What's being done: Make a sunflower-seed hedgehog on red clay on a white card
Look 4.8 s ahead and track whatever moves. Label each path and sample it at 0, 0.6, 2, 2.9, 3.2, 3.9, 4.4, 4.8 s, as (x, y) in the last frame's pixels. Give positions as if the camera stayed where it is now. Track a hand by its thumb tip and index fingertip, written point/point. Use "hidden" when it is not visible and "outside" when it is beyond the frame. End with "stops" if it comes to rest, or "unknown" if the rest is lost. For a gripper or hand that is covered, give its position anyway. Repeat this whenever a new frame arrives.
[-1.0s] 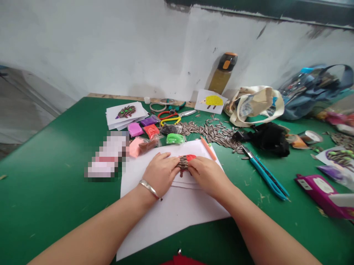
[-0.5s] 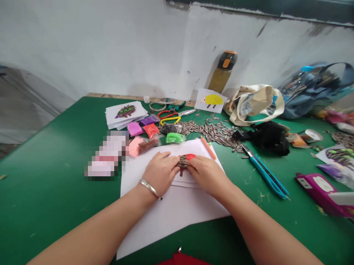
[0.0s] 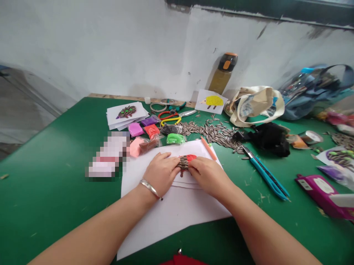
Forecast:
striped sunflower seed: hidden hidden (200, 152) (189, 156) stops
left hand: (178, 167)/(182, 164) (179, 167)/(182, 164) (181, 169)/(184, 164) (186, 171)/(185, 159) stops
right hand: (192, 166)/(189, 172) (218, 153)/(215, 159) (205, 152)/(201, 154) (192, 152)/(190, 158) (193, 152)/(189, 157) (192, 154)/(186, 154) (193, 153)/(189, 156) (194, 152)/(192, 159)

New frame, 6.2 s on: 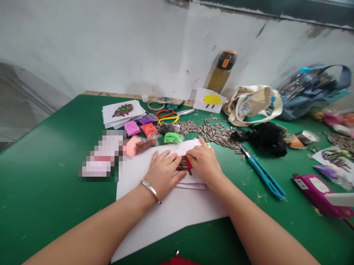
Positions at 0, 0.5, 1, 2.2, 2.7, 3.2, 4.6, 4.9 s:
striped sunflower seed: hidden hidden hidden hidden hidden (212, 138) (186, 157) (186, 156)
right hand: (189, 153)/(188, 161) (210, 143)/(205, 146) (220, 144)/(215, 142) (215, 148)/(212, 151) (213, 148)/(211, 151) (216, 143)/(210, 140) (192, 154)/(190, 159) (192, 154)/(191, 160)

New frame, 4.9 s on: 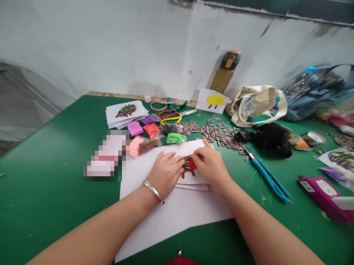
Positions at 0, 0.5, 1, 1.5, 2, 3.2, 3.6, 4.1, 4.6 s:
striped sunflower seed: hidden hidden hidden hidden hidden hidden hidden (216, 141) (193, 157)
right hand: (195, 154)/(195, 160) (194, 155)/(195, 162) (195, 155)/(194, 162) (196, 158)/(194, 164) (195, 158)/(195, 166) (219, 149)/(215, 153) (221, 149)/(216, 149) (219, 145)/(214, 145) (199, 158)/(196, 161)

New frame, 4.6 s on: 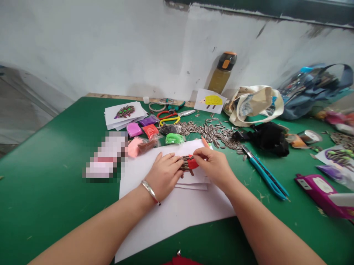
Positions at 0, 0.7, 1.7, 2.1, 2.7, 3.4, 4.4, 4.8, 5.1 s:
right hand: (198, 158)/(194, 160) (194, 159)/(192, 165) (194, 161)/(191, 164) (196, 157)/(193, 161) (194, 158)/(191, 163) (191, 158)/(190, 164) (193, 160)/(193, 170) (194, 160)/(194, 169) (224, 145)/(218, 144)

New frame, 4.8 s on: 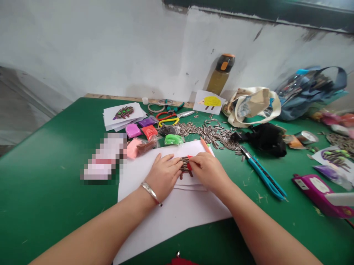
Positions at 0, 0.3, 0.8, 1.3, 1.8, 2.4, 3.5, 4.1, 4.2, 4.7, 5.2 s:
striped sunflower seed: hidden hidden hidden hidden hidden hidden (198, 157) (193, 160) (189, 160) stops
right hand: (193, 160)/(193, 170) (223, 146)/(217, 145) (224, 148)/(219, 148) (225, 150)/(221, 152) (224, 151)/(221, 154) (226, 152)/(222, 155) (202, 159)/(198, 160) (200, 161)/(193, 165) (197, 163)/(191, 165) (194, 163)/(189, 165) (194, 164)/(189, 165)

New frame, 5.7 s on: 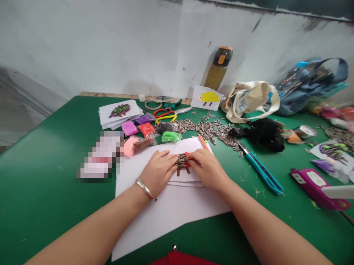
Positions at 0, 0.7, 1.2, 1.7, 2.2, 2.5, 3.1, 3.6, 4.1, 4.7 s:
left hand: (175, 166)/(181, 159) (175, 165)/(180, 159) (175, 165)/(180, 159) (175, 165)/(180, 159) (175, 165)/(180, 159) (175, 165)/(180, 159) (174, 166)/(180, 157) (169, 160)/(174, 155) (171, 161)/(176, 158) (170, 160)/(174, 156)
right hand: (191, 159)/(187, 161) (188, 160)/(186, 164) (191, 160)/(189, 162) (190, 160)/(189, 165) (190, 160)/(190, 167) (203, 150)/(200, 154) (216, 143)/(211, 139) (217, 145)/(211, 146) (217, 146)/(212, 148) (220, 149)/(217, 152)

